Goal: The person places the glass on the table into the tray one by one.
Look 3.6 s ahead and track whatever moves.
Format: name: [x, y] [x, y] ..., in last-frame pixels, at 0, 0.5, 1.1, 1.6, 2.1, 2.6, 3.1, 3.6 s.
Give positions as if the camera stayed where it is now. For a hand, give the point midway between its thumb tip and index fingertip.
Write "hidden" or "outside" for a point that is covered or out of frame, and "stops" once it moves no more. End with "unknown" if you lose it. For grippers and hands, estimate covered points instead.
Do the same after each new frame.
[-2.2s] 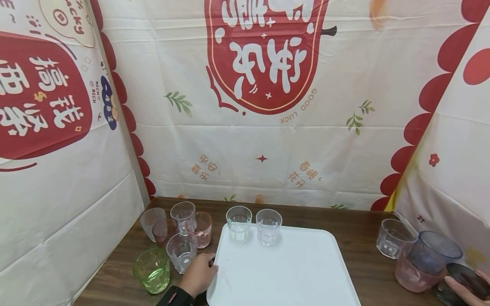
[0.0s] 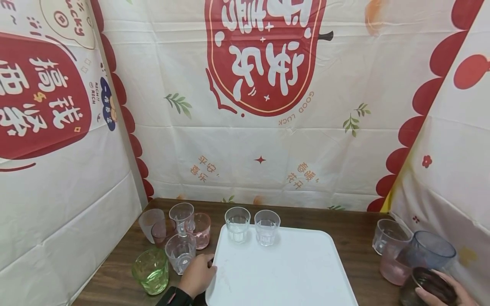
dark gray glass: hidden [405, 278] [364, 259] [339, 252] [320, 246] [308, 240] [300, 234] [295, 230]

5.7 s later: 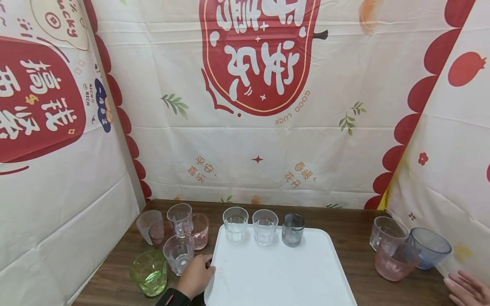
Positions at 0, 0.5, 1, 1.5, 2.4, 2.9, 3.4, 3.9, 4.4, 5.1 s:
pink glass: [397, 259] [397, 259] [392, 258] [388, 257] [381, 253] [371, 249] [351, 241] [336, 237] [323, 237] [321, 234]

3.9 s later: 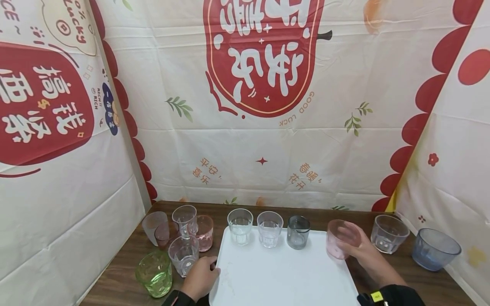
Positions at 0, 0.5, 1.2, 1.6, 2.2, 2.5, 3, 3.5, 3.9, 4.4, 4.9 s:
pink glass: [342, 240] [329, 240] [327, 236] stops
right hand: [349, 232] [335, 231] [333, 229] [333, 229] [334, 229] [338, 228] [362, 224] [396, 229] [421, 237] [425, 236] [422, 231]

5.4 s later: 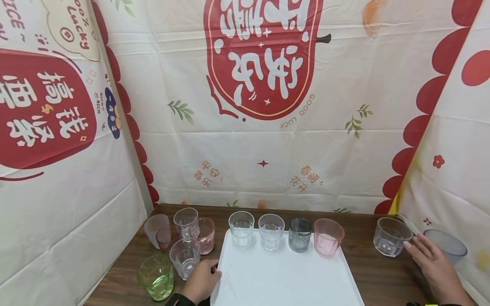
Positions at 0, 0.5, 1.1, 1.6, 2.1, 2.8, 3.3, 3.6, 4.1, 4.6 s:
clear glass: [392, 236] [392, 236] [391, 235] [389, 235] [386, 235] [381, 239] [373, 232] [364, 227] [340, 224] [315, 228]

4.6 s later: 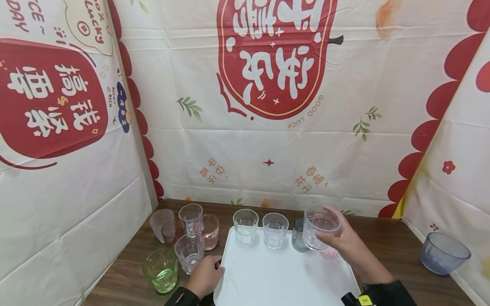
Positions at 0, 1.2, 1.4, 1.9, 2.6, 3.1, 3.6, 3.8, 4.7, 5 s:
clear glass: [321, 229] [258, 245] [250, 249] [240, 252] stops
right hand: [327, 218] [264, 237] [257, 240] [247, 244] [246, 247] [262, 247] [305, 244] [335, 240] [479, 264] [487, 266]

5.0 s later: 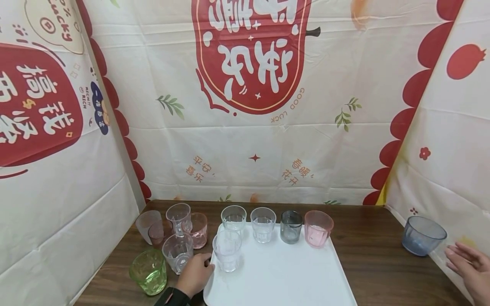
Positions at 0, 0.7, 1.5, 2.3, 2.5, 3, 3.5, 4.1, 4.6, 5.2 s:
blue glass: [423, 235] [423, 235] [422, 235] [419, 233] [413, 234] [396, 236] [378, 240] [351, 244] [329, 247] [287, 247]
right hand: [461, 245] [455, 244] [437, 234] [429, 230] [424, 232] [403, 228] [385, 232] [357, 238] [336, 241] [294, 242]

